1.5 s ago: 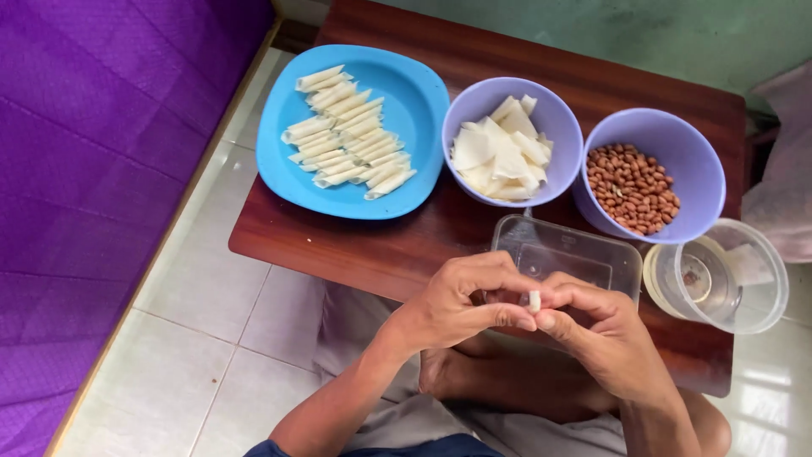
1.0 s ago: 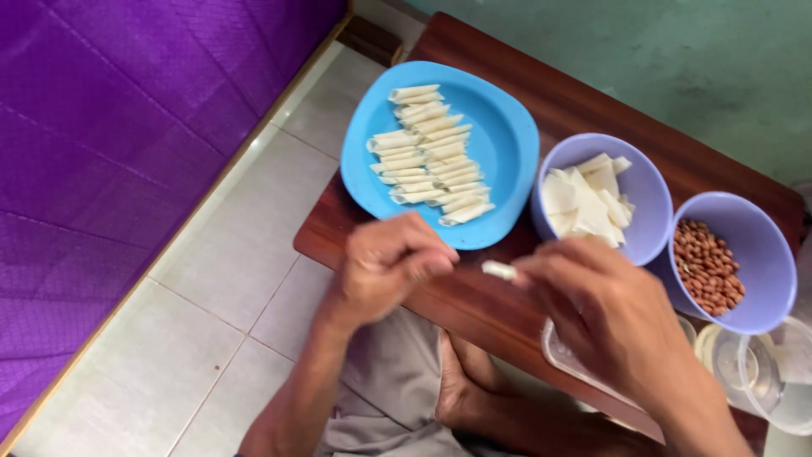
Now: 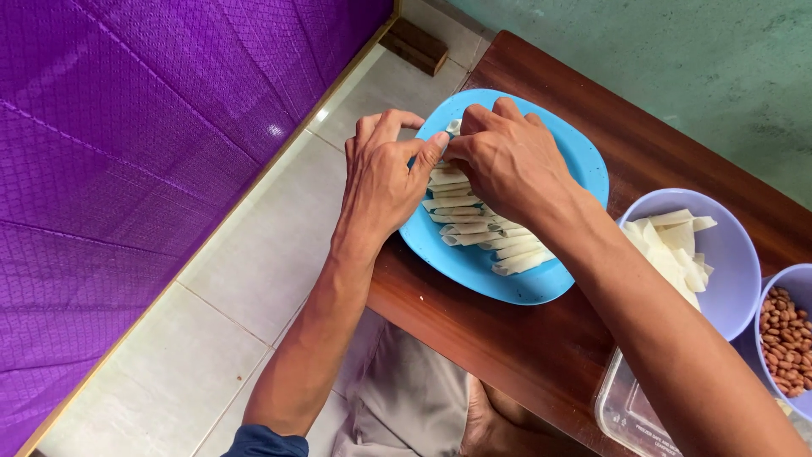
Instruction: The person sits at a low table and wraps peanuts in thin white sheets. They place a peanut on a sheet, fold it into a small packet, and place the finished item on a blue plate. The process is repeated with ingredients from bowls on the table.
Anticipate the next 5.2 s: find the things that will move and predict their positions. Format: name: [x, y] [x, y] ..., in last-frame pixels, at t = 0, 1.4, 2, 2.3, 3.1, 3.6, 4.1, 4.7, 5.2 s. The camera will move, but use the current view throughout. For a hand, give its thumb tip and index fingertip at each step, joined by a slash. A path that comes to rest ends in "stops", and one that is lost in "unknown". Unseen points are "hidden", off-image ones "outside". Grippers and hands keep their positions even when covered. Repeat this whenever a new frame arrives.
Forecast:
thin white wrapper sheet: hidden [668, 271] [754, 284] [746, 279] [748, 275] [741, 277] [743, 287] [769, 278] [750, 291]
left hand: [444, 137]/[431, 167] [761, 237]/[756, 225] [739, 240]/[712, 246] [747, 253]/[699, 262] [758, 279]/[706, 276] [731, 314]/[750, 246] [731, 264]/[767, 231] [741, 267]/[794, 231] [763, 280]/[811, 250]
right hand: [458, 156]/[466, 166] [669, 287]/[671, 274] [760, 311]/[772, 282] [733, 304]/[749, 273] [776, 286]/[802, 248] [767, 282]/[799, 263] [778, 283]/outside [798, 273]/[809, 244] [777, 277]/[763, 266]

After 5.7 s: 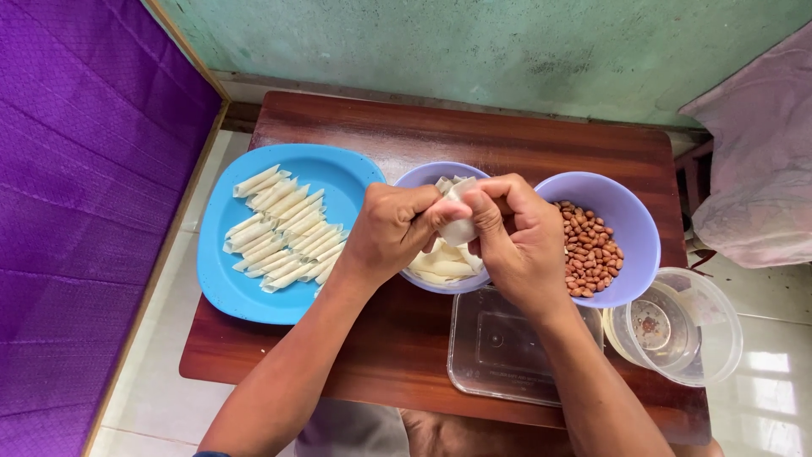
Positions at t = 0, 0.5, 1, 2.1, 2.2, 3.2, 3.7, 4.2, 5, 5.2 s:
thin white wrapper sheet: [459, 216] [456, 212] [450, 211] [456, 209] [446, 228] [514, 361] [518, 373] [513, 373] [528, 371] [519, 357]
left hand: [463, 203]/[436, 233] [455, 209]/[434, 247] [450, 192]/[440, 217] [444, 198]/[422, 244] [420, 207]/[438, 228] [517, 336]/[525, 314] [514, 346]/[532, 315] [513, 347]/[532, 312] [534, 338]/[535, 313] [519, 330]/[525, 306]
right hand: [468, 189]/[463, 202] [480, 188]/[467, 217] [478, 185]/[460, 218] [468, 201]/[460, 209] [455, 217]/[448, 210] [527, 338]/[512, 324] [544, 336]/[549, 327] [541, 333]/[547, 318] [550, 347]/[533, 334] [552, 336]/[538, 322]

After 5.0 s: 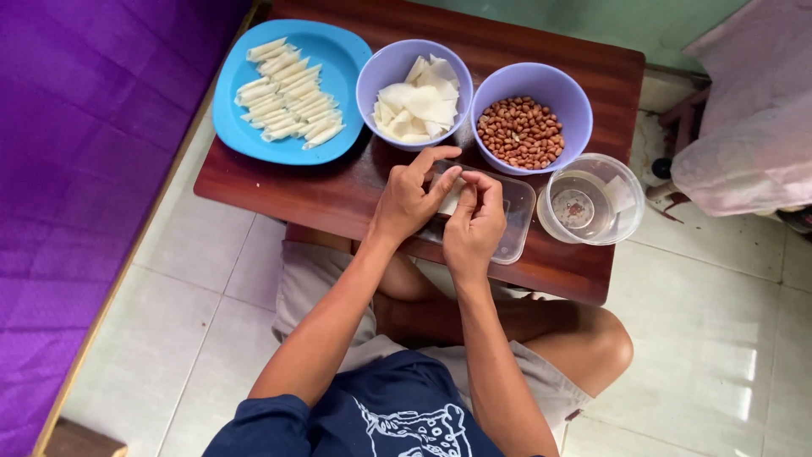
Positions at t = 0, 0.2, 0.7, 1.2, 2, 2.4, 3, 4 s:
thin white wrapper sheet: [452, 197] [450, 191] [453, 194] [449, 176] [455, 195] [466, 191] [473, 204] [464, 190]
left hand: [458, 170]/[462, 152] [449, 163]/[458, 149] [449, 174]/[460, 145] [439, 163]/[451, 146] [452, 171]/[452, 172] [458, 148]/[457, 177] [460, 181]/[457, 185] [454, 181]/[456, 176]
right hand: [471, 181]/[461, 173] [476, 178]/[469, 169] [469, 172]/[462, 165] [463, 168]/[483, 150] [485, 188]/[475, 169] [486, 173]/[482, 176] [490, 179]/[483, 197] [479, 191]/[478, 184]

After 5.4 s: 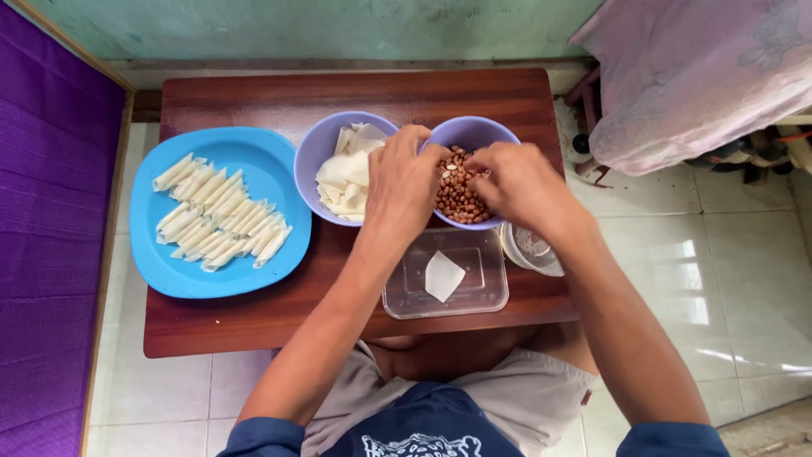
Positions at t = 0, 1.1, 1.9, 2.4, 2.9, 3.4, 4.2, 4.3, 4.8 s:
thin white wrapper sheet: [443, 275] [443, 275] [443, 275] [449, 270] [442, 256] stops
reddish-brown peanut: hidden hidden [481, 205] [468, 273] hidden hidden hidden hidden hidden
left hand: [435, 168]/[446, 156] [439, 166]/[447, 163] [441, 238]/[458, 217] [421, 277]/[435, 276] [438, 279]/[435, 280] stops
right hand: [480, 184]/[473, 176] [454, 199]/[454, 185] [485, 207]/[481, 202] [471, 271]/[464, 266] [454, 269]/[445, 264] [444, 270]/[440, 267] [448, 275]/[442, 275] stops

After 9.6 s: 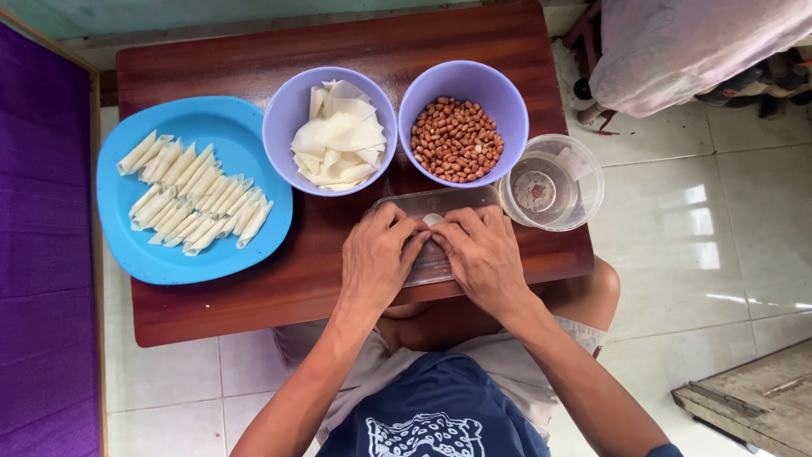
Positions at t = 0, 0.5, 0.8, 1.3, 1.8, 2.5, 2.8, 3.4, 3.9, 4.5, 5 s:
thin white wrapper sheet: [433, 221] [433, 225] [431, 223] [430, 222] [454, 220] [548, 197] [618, 218] [546, 203] [370, 208] [257, 256] [257, 274]
left hand: [426, 234]/[422, 234] [425, 235]/[419, 235] [424, 232]/[421, 233] [424, 229]/[422, 227] [455, 239]/[457, 225] [548, 214]/[545, 204] [614, 229]/[620, 219] [547, 220]/[547, 211] [378, 220]/[372, 215] [276, 260]/[267, 239] [245, 270]/[244, 261]
right hand: [431, 231]/[435, 230] [436, 234]/[432, 233] [434, 228]/[433, 229] [430, 227]/[432, 226] [459, 225]/[458, 220] [549, 217]/[545, 212] [609, 232]/[609, 231] [552, 215]/[543, 215] [383, 217]/[377, 212] [263, 259]/[273, 274] [255, 272]/[267, 286]

